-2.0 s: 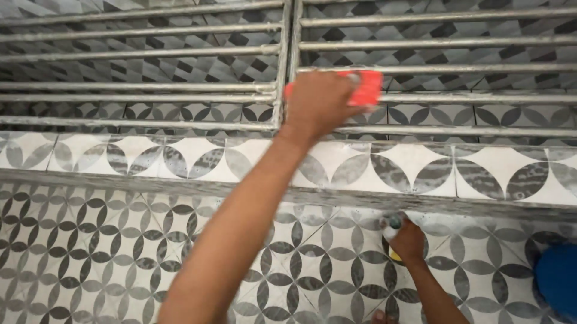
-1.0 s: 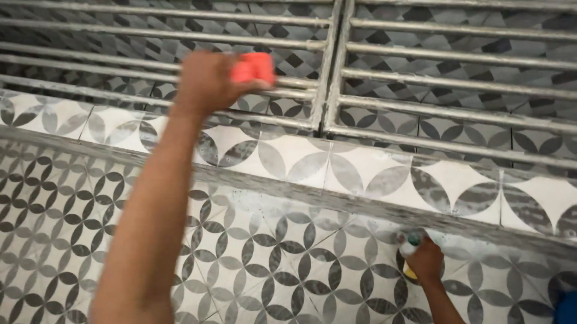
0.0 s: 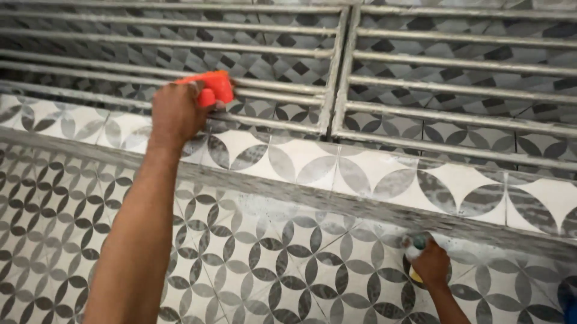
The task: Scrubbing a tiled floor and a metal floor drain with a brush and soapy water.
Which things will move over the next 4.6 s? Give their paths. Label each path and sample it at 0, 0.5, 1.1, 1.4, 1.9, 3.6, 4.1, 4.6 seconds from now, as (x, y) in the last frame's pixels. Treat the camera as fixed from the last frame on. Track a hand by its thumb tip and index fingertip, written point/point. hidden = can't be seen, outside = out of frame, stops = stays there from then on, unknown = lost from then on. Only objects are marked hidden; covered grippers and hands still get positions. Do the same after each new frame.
orange-red scrub brush: (198, 92) (285, 91) (212, 62) (299, 71) (228, 80) (161, 116) (259, 138) (166, 117)
soapy yellow-green sponge: (416, 253) (421, 256) hidden hidden hidden hidden (337, 83) (224, 93)
left hand: (228, 102)/(215, 89) (305, 106)/(288, 93) (230, 73)/(219, 60) (314, 84)/(303, 62) (254, 90)/(234, 75) (188, 116)/(174, 115) (286, 150)/(267, 133) (197, 111)/(178, 119)
right hand: (410, 248)/(426, 240) (414, 246)/(430, 245) (492, 273)/(505, 271) (495, 272)/(504, 268) (516, 267)/(519, 263) unknown

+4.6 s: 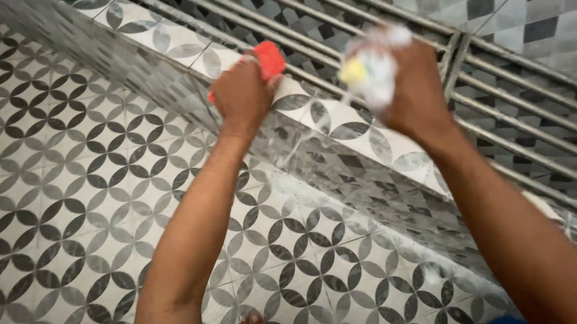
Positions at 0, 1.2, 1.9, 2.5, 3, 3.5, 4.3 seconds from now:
orange-red scrub brush: (251, 70) (265, 68) (234, 55) (413, 143) (248, 66) (394, 136) (228, 44)
soapy yellow-green sponge: (365, 72) (446, 185) (455, 192) (471, 203) (457, 202) (466, 194) (464, 200)
left hand: (284, 77)/(260, 76) (301, 62)/(262, 65) (248, 48)/(240, 45) (423, 139)/(422, 120) (268, 49)/(245, 45) (400, 114)/(386, 95) (224, 23)/(220, 28)
right hand: (354, 84)/(349, 69) (427, 190)/(447, 170) (439, 191)/(457, 178) (449, 197)/(464, 191) (445, 199)/(457, 187) (457, 190)/(468, 185) (450, 195)/(462, 187)

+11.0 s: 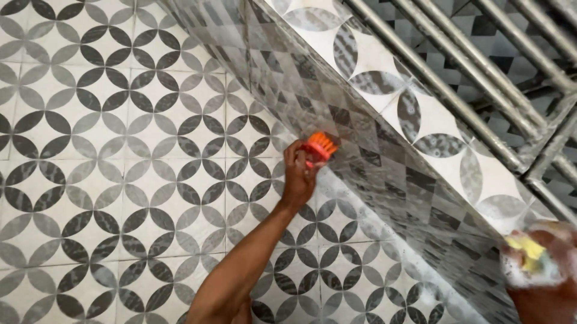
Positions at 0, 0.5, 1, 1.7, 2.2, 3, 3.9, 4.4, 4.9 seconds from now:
orange-red scrub brush: (316, 150) (374, 119) (315, 150) (395, 201) (317, 143) (365, 202) (330, 173) (379, 220) (376, 200)
soapy yellow-green sponge: hidden hidden (530, 249) (520, 248) (515, 248) (517, 257) (511, 250) (510, 241) (567, 247)
left hand: (324, 159)/(314, 151) (374, 135)/(359, 131) (321, 160)/(308, 144) (393, 213)/(407, 202) (320, 151)/(305, 133) (366, 219)/(377, 208) (332, 185)/(316, 164) (375, 234)/(381, 214) (376, 213)/(371, 187)

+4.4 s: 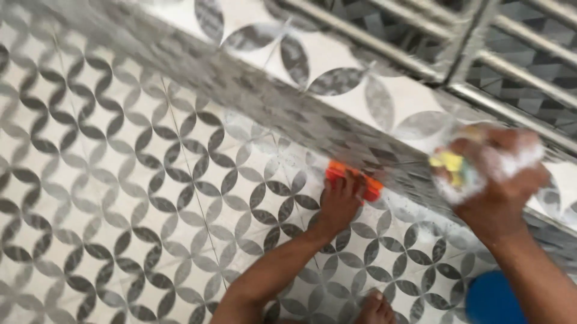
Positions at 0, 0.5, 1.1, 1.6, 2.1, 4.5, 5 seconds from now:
orange-red scrub brush: (353, 181) (331, 162) (404, 187) (303, 132) (337, 127) (428, 77) outside
soapy yellow-green sponge: (453, 168) (502, 159) (546, 160) (507, 168) (497, 170) hidden hidden
left hand: (352, 195)/(353, 174) (335, 174)/(322, 150) (409, 200)/(394, 174) (312, 142)/(294, 127) (358, 140)/(326, 119) (448, 101)/(479, 64) outside
right hand: (438, 159)/(454, 148) (478, 151)/(493, 144) (530, 152)/(535, 146) (493, 165)/(516, 152) (484, 167)/(508, 153) unknown

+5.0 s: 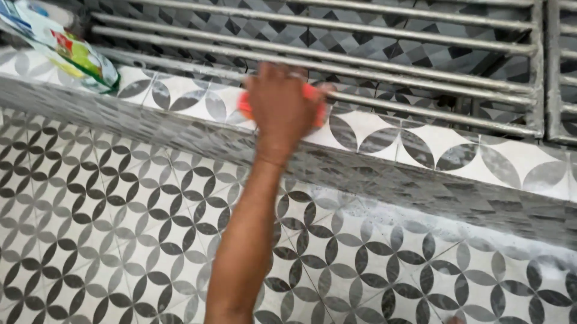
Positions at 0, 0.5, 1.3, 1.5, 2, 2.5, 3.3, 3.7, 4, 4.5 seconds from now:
orange-red scrub brush: (283, 103) (282, 119) (226, 120) (212, 118) (315, 115) (320, 137) (378, 133) (214, 102) (298, 107) (295, 100)
soapy yellow-green sponge: hidden outside (291, 72) (326, 77) (479, 125) (495, 131) (500, 121) (502, 127) stops
left hand: (332, 90)/(298, 77) (312, 98)/(295, 90) (248, 105)/(232, 99) (230, 100)/(214, 97) (332, 104)/(322, 101) (335, 132)/(337, 109) (397, 121)/(396, 109) (232, 88)/(230, 81) (306, 90)/(303, 94) (309, 83)/(305, 80)

